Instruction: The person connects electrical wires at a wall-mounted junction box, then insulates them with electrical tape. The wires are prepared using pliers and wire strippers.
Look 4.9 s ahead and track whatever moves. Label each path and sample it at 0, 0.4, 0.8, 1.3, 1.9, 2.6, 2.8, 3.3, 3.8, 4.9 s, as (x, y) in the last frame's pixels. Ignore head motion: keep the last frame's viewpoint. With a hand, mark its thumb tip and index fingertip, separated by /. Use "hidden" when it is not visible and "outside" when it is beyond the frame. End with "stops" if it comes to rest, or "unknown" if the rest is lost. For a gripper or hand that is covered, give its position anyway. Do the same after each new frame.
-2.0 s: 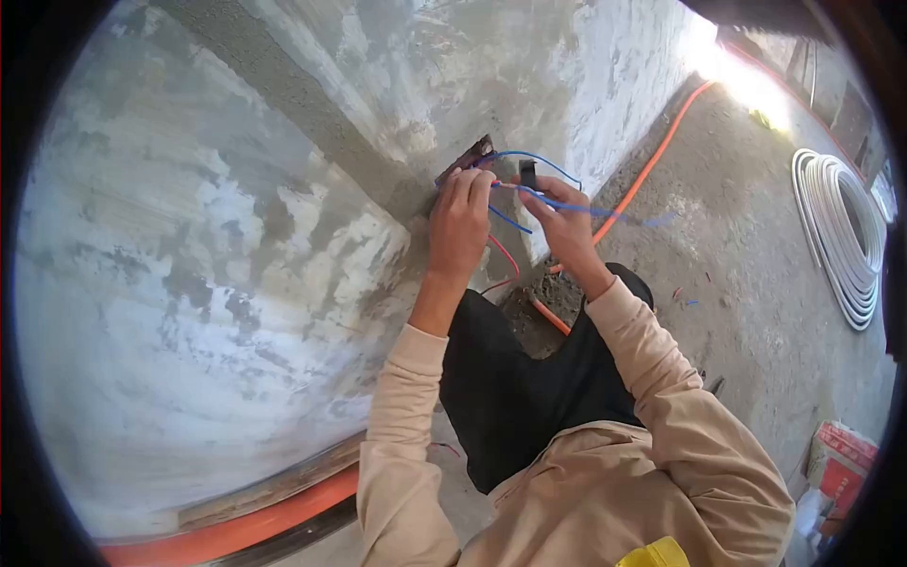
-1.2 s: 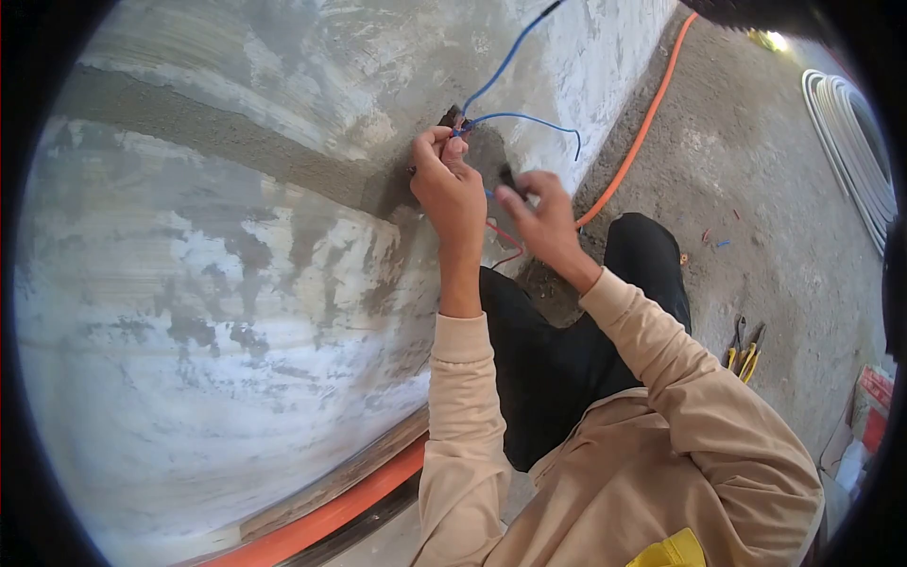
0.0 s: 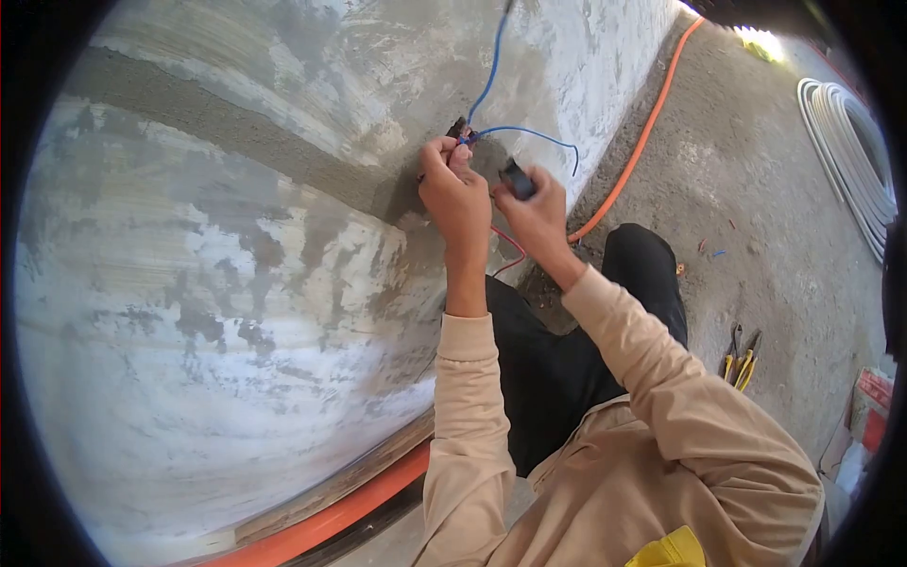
black electrical tape roll: (517, 180) (506, 145) (484, 139) (484, 168) (461, 138) (497, 171) (492, 169) (494, 185) (482, 140) (493, 177)
long blue spliced wire: (486, 89) (535, 144) (518, 152) (515, 144) (463, 167) (528, 159) (528, 154) (534, 167) (558, 177) (564, 162)
left hand: (462, 151)/(457, 147) (470, 159)/(464, 150) (460, 170)/(430, 129) (456, 175)/(460, 151) (471, 174)/(455, 154) (471, 179)/(473, 160) (476, 180)/(474, 159) (474, 179)/(472, 163) (493, 159)/(472, 171) (471, 175)/(472, 169)
right hand: (498, 189)/(510, 186) (505, 165)/(504, 151) (491, 169)/(485, 151) (494, 186)/(492, 172) (473, 85)/(471, 107) (512, 212)/(520, 197) (489, 199)/(474, 143) (481, 187)/(498, 185) (509, 186)/(522, 143) (504, 145)/(496, 184)

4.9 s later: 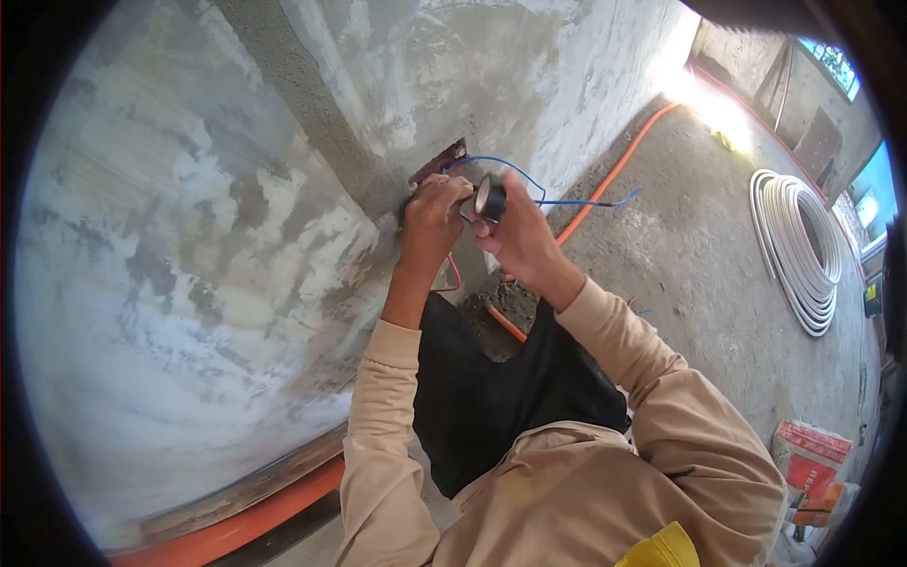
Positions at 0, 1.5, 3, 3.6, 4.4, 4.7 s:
long blue spliced wire: (550, 201) (505, 194) (529, 227) (533, 198) (474, 199) (528, 205)
left hand: (460, 193)/(466, 187) (462, 194)/(468, 185) (489, 174)/(468, 192) (481, 189)/(482, 180) (485, 198)/(481, 195) (494, 186)/(478, 189)
right hand: (508, 173)/(489, 206) (500, 260)/(521, 269) (494, 243)/(516, 205) (482, 226)/(487, 171) (514, 205)/(507, 204) (501, 241)/(521, 208)

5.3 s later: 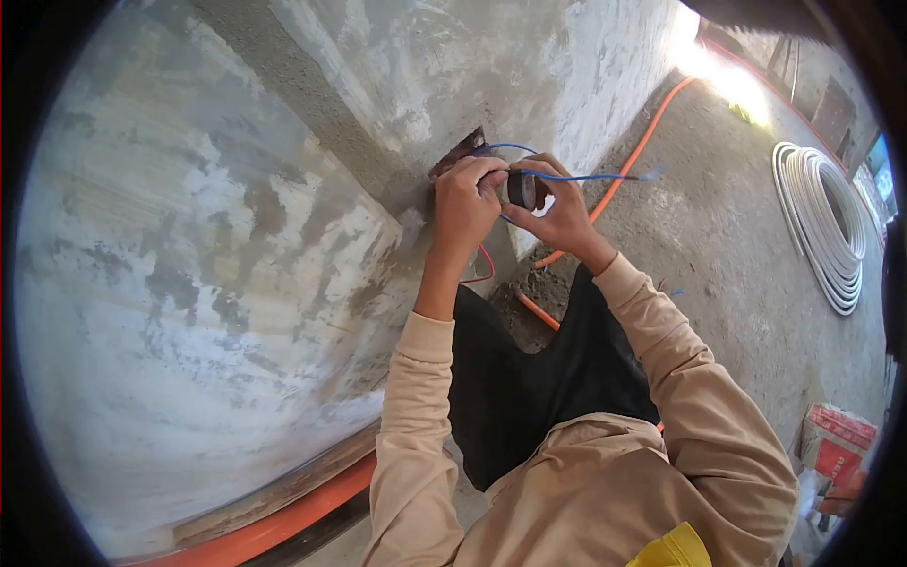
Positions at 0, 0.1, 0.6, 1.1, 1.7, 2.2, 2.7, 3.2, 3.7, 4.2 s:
black electrical tape roll: (523, 189) (520, 197) (514, 172) (518, 177) (517, 205) (505, 214) (517, 187) (507, 178) (485, 229) (499, 220)
long blue spliced wire: (556, 177) (555, 182) (537, 198) (496, 181) (498, 182) (480, 186) (493, 188) (506, 192) (490, 194) (473, 190)
left hand: (497, 176)/(500, 162) (497, 181)/(502, 172) (506, 198)/(496, 186) (526, 248)/(521, 220) (504, 201)/(511, 185) (491, 204)/(507, 186) (522, 204)/(516, 195) (518, 208)/(517, 208) (520, 216)/(508, 211) (583, 241)/(573, 232)
right hand: (508, 209)/(515, 172) (504, 210)/(518, 190) (524, 197)/(531, 178) (515, 175)/(532, 178) (529, 189)/(523, 184) (517, 219)/(513, 211) (505, 204)/(529, 191) (514, 200)/(509, 187) (498, 244)/(473, 219) (523, 240)/(508, 217)

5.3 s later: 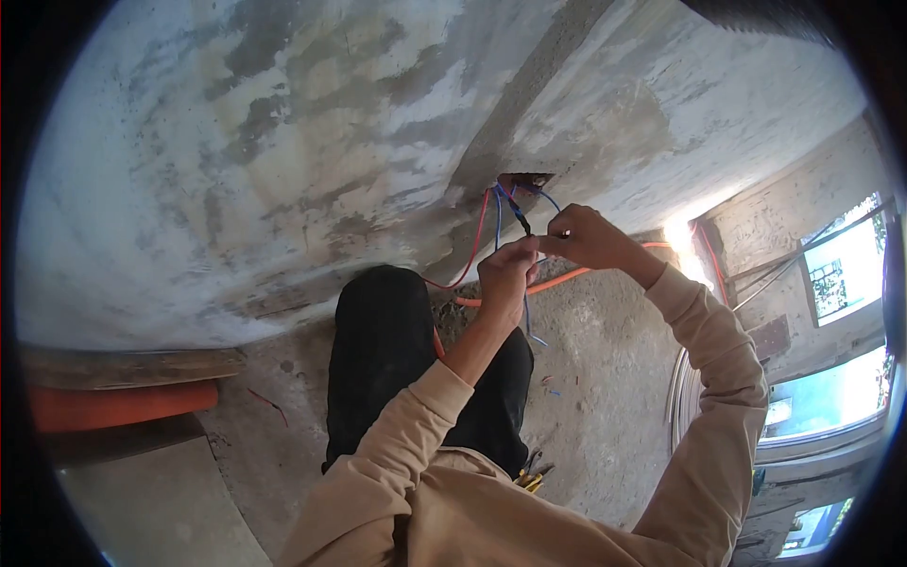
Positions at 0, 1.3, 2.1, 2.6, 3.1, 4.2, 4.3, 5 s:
black electrical tape roll: (561, 234) (534, 240) (540, 244) (540, 232) (507, 242) (510, 243) (509, 247) (546, 235)
long blue spliced wire: (526, 228) (520, 240) (521, 235) (516, 237) (523, 283) (527, 250) (532, 292) (525, 236)
left hand: (532, 250)/(536, 245) (520, 256)/(514, 245) (520, 254)/(526, 242) (514, 249)/(517, 253) (531, 259)/(524, 255) (525, 252)/(530, 252) (532, 245)/(533, 243) (525, 245)/(531, 237)
right hand: (540, 246)/(563, 250) (537, 245)/(547, 236) (528, 260)/(545, 258) (529, 244)/(538, 240) (524, 262)/(515, 230) (527, 230)/(527, 211) (512, 253)/(515, 233) (534, 246)/(557, 248)

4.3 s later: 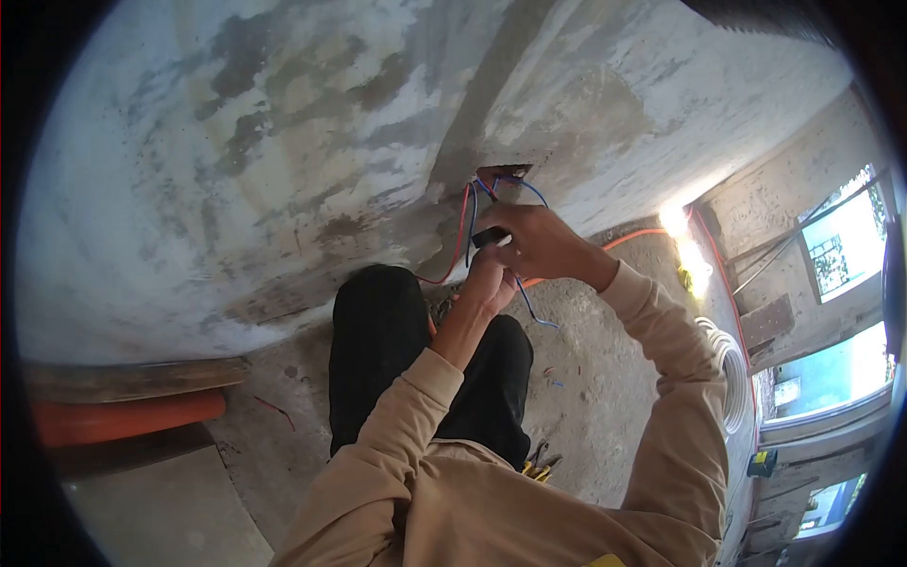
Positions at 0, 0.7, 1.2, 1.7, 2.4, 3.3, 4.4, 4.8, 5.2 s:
black electrical tape roll: (490, 237) (527, 224) (522, 217) (495, 226) hidden hidden (519, 217) (484, 226) (479, 222)
long blue spliced wire: (519, 281) (509, 227) (498, 230) (518, 266) (483, 228) (529, 265) (495, 225) (497, 243) (505, 284)
left hand: (515, 235)/(516, 232) (510, 236)/(514, 228) (497, 239)/(499, 229) (513, 240)/(512, 234) (487, 259)/(492, 262) (517, 241)/(521, 240) (494, 234)/(496, 225) stops
right hand: (494, 243)/(495, 224) (516, 235)/(539, 235) (512, 225)/(517, 221) (516, 221)/(508, 209) (507, 243)/(517, 228) (517, 205)/(506, 197) (509, 227)/(518, 223) (508, 221)/(508, 201) (485, 256)/(487, 245)

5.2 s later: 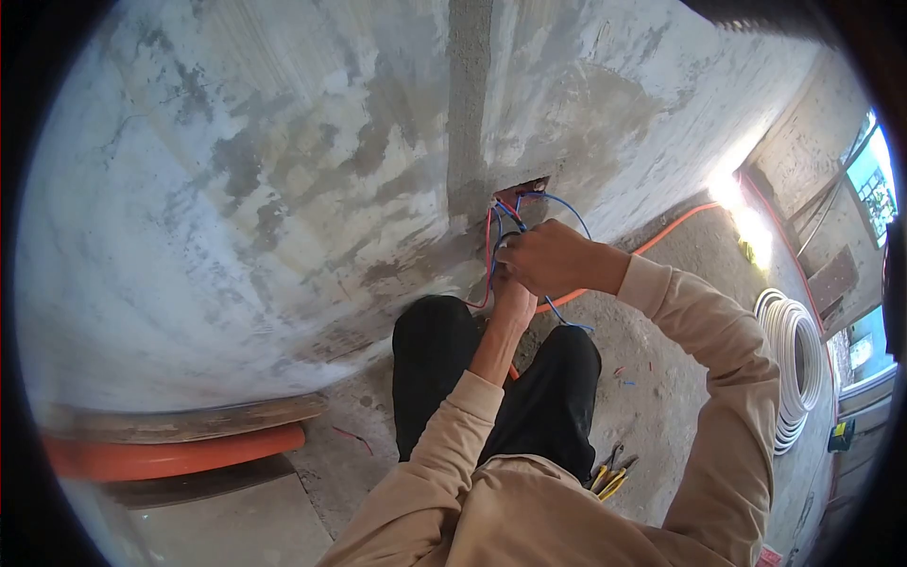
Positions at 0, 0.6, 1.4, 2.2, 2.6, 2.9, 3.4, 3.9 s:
black electrical tape roll: (506, 244) (528, 240) (543, 231) (541, 235) (541, 237) (542, 226) (522, 247) (506, 245)
long blue spliced wire: (546, 298) (538, 258) (538, 275) (534, 237) (524, 236) (525, 242) (545, 269) (542, 285)
left hand: (526, 252)/(524, 242) (538, 259)/(531, 241) (533, 255)/(532, 236) (536, 239)/(541, 232) (528, 246)/(532, 240) (523, 245)/(527, 241) (536, 246)/(534, 233) (538, 249)/(531, 242)
right hand: (517, 275)/(519, 264) (541, 240)/(541, 230) (530, 251)/(536, 236) (541, 232)/(556, 239) (531, 250)/(548, 244) (535, 237)/(542, 234) (545, 226)/(540, 214) (502, 266)/(528, 248)

